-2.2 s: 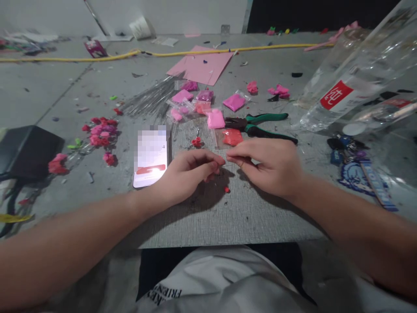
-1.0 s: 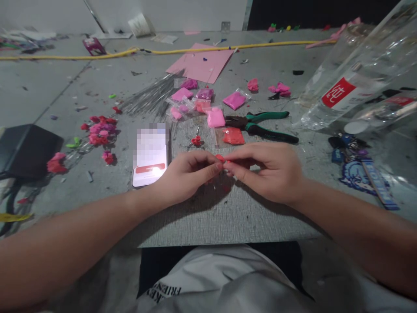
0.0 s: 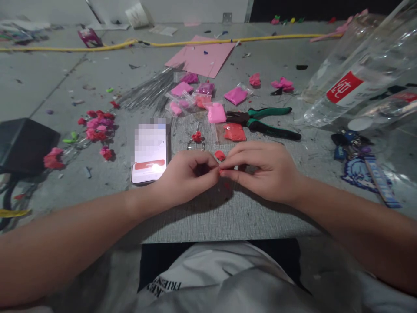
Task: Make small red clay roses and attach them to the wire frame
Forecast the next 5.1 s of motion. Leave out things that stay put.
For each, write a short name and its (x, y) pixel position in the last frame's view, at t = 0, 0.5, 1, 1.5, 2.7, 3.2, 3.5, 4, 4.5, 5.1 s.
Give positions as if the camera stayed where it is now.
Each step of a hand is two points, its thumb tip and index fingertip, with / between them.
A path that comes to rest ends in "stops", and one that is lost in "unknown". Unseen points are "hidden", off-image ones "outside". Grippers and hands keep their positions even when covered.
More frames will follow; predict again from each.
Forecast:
small red clay rose: (227, 185) (227, 185) (230, 182) (225, 156) (225, 166) (227, 170) (227, 170) (227, 174) (230, 174) hidden
red clay petal: (220, 170) (225, 161) (234, 144) (229, 170) (227, 168) hidden hidden hidden hidden hidden
left hand: (221, 172)/(217, 182) (223, 165)/(217, 174) (225, 185)/(232, 185) (224, 164)/(226, 157) (226, 172)/(225, 168) (225, 174)/(231, 172) (229, 175)/(234, 182) (227, 180)/(239, 175) (223, 178)/(232, 176) (218, 164)/(220, 152)
right hand: (222, 173)/(221, 174) (222, 166)/(223, 162) (232, 145)/(235, 150) (232, 172)/(233, 176) (231, 172)/(232, 172) (229, 177)/(232, 176) (226, 177)/(236, 177) (225, 182)/(242, 175) (231, 154)/(229, 154) (228, 158)/(228, 158)

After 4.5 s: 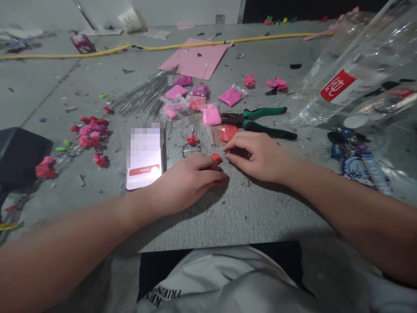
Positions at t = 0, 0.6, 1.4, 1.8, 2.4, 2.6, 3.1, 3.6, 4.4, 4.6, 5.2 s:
red clay petal: hidden hidden hidden hidden hidden hidden (230, 158) (221, 170) (217, 175) (218, 177) (235, 148)
left hand: (220, 181)/(229, 179) (214, 168)/(216, 155) (220, 170)/(219, 165) (213, 160)/(212, 148) (214, 159)/(220, 156) (217, 165)/(223, 159) (218, 171)/(221, 171) (226, 170)/(219, 174) (226, 178)/(216, 178) (224, 184)/(216, 182) (215, 173)/(219, 168)
right hand: (227, 157)/(226, 156) (224, 161)/(224, 161) (224, 168)/(227, 169) (245, 130)/(252, 147) (229, 145)/(224, 140) (228, 146)/(227, 147) (226, 156)/(233, 161) (229, 172)/(210, 169) (219, 176)/(217, 176) (216, 182)/(222, 177) (230, 150)/(236, 152)

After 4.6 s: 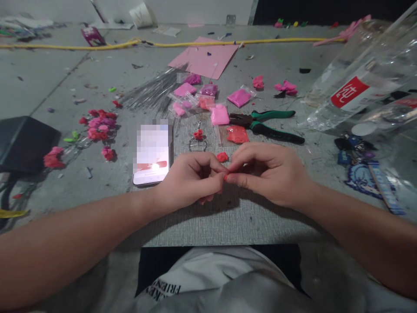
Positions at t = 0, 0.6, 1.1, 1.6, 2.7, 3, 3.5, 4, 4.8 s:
small red clay rose: (230, 173) (230, 173) (232, 167) (229, 166) (227, 167) (227, 166) (229, 165) (233, 163) (236, 153)
red clay petal: (227, 177) (247, 148) (262, 130) (252, 178) (231, 170) hidden hidden hidden hidden
left hand: (232, 184)/(224, 181) (223, 172)/(226, 167) (234, 174)/(235, 168) (231, 176)/(227, 164) (232, 177)/(219, 166) (231, 176)/(219, 165) (229, 172)/(228, 164) (229, 170)/(233, 164) (223, 164)/(217, 137)
right hand: (225, 181)/(231, 177) (243, 150)/(246, 152) (262, 131)/(256, 149) (248, 183)/(237, 188) (229, 177)/(229, 178) (226, 174)/(230, 176) (227, 174)/(232, 175) (230, 172)/(228, 166) (237, 160)/(234, 154)

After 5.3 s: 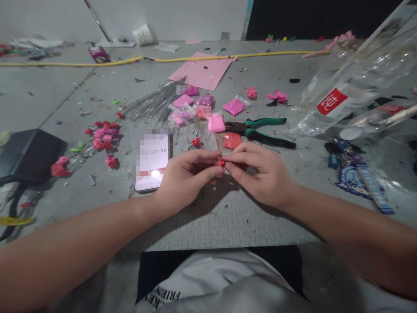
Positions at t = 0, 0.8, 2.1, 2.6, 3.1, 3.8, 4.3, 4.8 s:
small red clay rose: (222, 162) (220, 162) (228, 180) (224, 171) (225, 172) (220, 163) (221, 164) (221, 167)
red clay lump: (220, 163) (217, 160) (227, 169) (229, 164) (227, 166) (226, 157) (224, 158) (225, 160)
left hand: (225, 169)/(223, 156) (223, 165)/(220, 162) (230, 189)/(235, 185) (229, 179)/(230, 174) (229, 179)/(231, 175) (225, 171)/(225, 165) (223, 171)/(226, 166) (224, 175)/(225, 169)
right hand: (227, 166)/(220, 161) (225, 165)/(226, 166) (232, 175)/(234, 176) (235, 165)/(233, 166) (232, 171)/(234, 174) (229, 156)/(226, 155) (227, 163)/(225, 158) (236, 153)/(230, 151)

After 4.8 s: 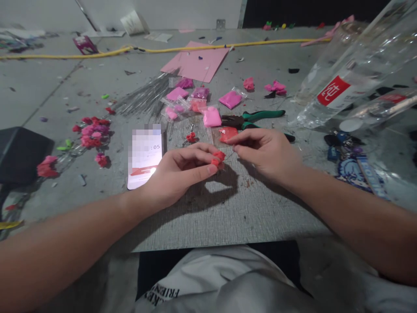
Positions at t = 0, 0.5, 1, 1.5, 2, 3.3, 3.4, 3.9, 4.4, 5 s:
small red clay rose: (216, 163) (218, 164) (219, 167) (214, 161) (224, 181) hidden hidden hidden hidden (220, 178)
red clay petal: hidden hidden hidden hidden hidden (216, 173) (214, 174) (217, 185) (218, 178) (230, 153)
left hand: (219, 171)/(220, 165) (221, 169)/(222, 166) (222, 173)/(224, 170) (213, 161)/(217, 156) (217, 181)/(230, 181) (218, 174)/(211, 184) (217, 173)/(210, 184) (214, 189)/(213, 193) (217, 184)/(207, 192) (219, 180)/(222, 167)
right hand: (232, 148)/(225, 145) (223, 159)/(223, 155) (229, 141)/(227, 140) (227, 141)/(230, 141) (228, 137)/(231, 139) (223, 178)/(217, 178) (223, 179)/(214, 179) (219, 184)/(217, 187) (215, 182)/(211, 179) (227, 154)/(229, 154)

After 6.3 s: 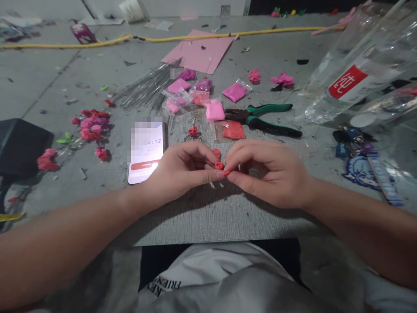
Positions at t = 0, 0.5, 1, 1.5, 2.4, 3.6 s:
small red clay rose: (219, 165) (223, 162) (223, 162) (220, 158) (221, 157) (224, 181)
red clay petal: (225, 173) (227, 165) (226, 164) (226, 163) hidden hidden
left hand: (226, 176)/(218, 167) (226, 168)/(224, 165) (224, 167)/(221, 164) (220, 164)/(218, 158) (221, 166)/(219, 158) (222, 179)/(229, 182)
right hand: (229, 176)/(229, 179) (231, 170)/(230, 170) (230, 167)/(229, 168) (231, 165)/(227, 167) (223, 169)/(227, 168) (239, 133)/(246, 152)

